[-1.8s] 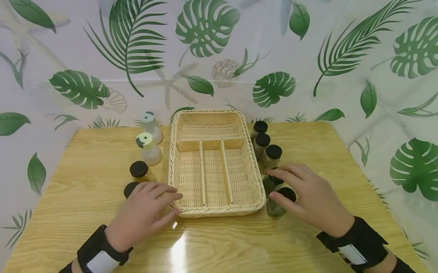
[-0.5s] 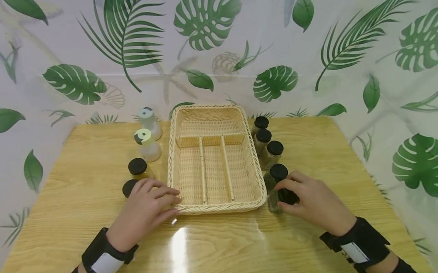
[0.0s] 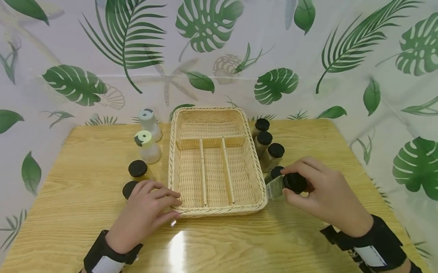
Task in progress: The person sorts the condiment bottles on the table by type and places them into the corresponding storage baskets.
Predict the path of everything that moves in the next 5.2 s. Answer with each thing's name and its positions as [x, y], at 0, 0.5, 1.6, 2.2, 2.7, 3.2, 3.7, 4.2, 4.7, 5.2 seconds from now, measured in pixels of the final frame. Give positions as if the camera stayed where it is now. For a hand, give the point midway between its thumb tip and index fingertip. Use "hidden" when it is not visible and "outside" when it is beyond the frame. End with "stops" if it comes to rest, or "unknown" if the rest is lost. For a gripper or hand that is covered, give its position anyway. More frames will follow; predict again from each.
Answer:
square glass jar of herbs with black lid: [285, 187] [261, 177] [244, 191] stops
square glass jar of green herbs with black lid: [274, 174] [274, 174] [274, 174] [274, 174] [273, 179] [274, 180] [276, 182] [278, 172] [270, 162] [252, 160]
right hand: [285, 179] [261, 168] [242, 180] [239, 182] [269, 172] [271, 173] [275, 173] [279, 164] [271, 154] [254, 154]

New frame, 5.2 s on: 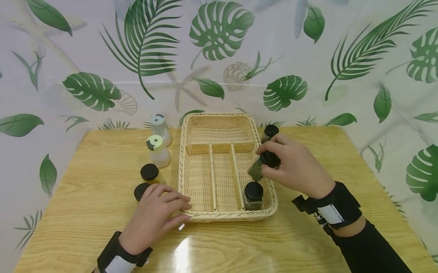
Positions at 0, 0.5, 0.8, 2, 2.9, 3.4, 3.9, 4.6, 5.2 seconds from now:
square glass jar of green herbs with black lid: [264, 165] [253, 168] [251, 170] stops
right hand: [264, 159] [254, 162] [250, 164] [247, 167] [245, 165] [246, 162] [270, 154] [278, 156] [277, 157]

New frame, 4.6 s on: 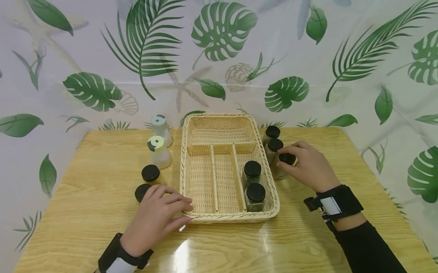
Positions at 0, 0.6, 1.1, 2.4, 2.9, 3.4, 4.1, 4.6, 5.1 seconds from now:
round jar of brown spice with black lid: [283, 165] [282, 165] [285, 167] [287, 160] [286, 157] [283, 155] [267, 157] [250, 162] [237, 174]
right hand: [279, 157] [279, 158] [280, 158] [284, 150] [285, 146] [281, 144] [266, 145] [250, 151] [236, 164]

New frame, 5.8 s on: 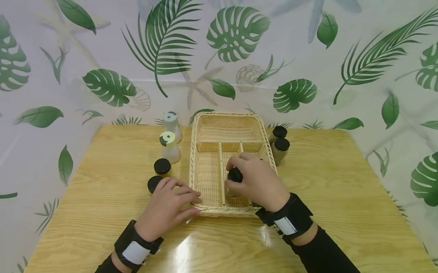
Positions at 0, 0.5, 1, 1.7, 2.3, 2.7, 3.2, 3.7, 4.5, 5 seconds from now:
round jar of brown spice with black lid: [234, 184] [235, 188] [234, 191] stops
round jar of tan spice with black lid: [280, 150] [280, 150] [280, 150] [280, 152] [280, 153] [282, 157] [283, 158] [286, 154] [255, 145] [234, 156]
right hand: [234, 173] [234, 177] [235, 181] [261, 155] [278, 146] [280, 148] [280, 149] [285, 143] [257, 137] [235, 146]

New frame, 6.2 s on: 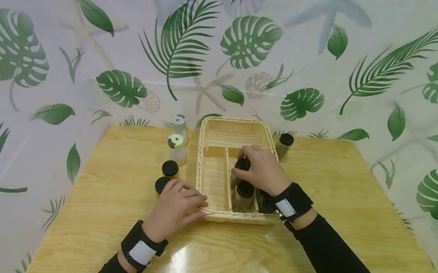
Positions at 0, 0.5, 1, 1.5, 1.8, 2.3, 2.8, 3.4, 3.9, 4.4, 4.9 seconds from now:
round jar of brown spice with black lid: [284, 145] [284, 145] [284, 145] [284, 145] [284, 145] [284, 145] [284, 148] [287, 153] [297, 148] [279, 141] [256, 145]
right hand: [240, 164] [240, 169] [239, 169] [259, 155] [281, 141] [284, 140] [282, 142] [285, 145] [296, 140] [281, 133] [257, 134]

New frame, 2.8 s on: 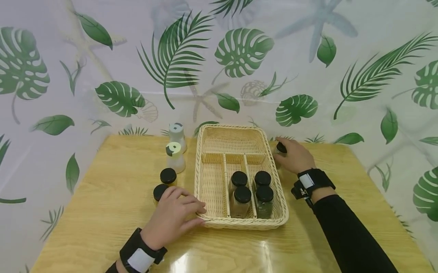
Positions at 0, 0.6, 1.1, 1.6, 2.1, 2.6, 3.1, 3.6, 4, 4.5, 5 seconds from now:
round jar of brown spice with black lid: [279, 152] [283, 158] [291, 152] [274, 146] [250, 150] [240, 147] [235, 152] [234, 158] [233, 161] stops
right hand: [278, 147] [281, 150] [291, 145] [275, 138] [252, 140] [241, 139] [236, 145] [236, 149] [235, 155] stops

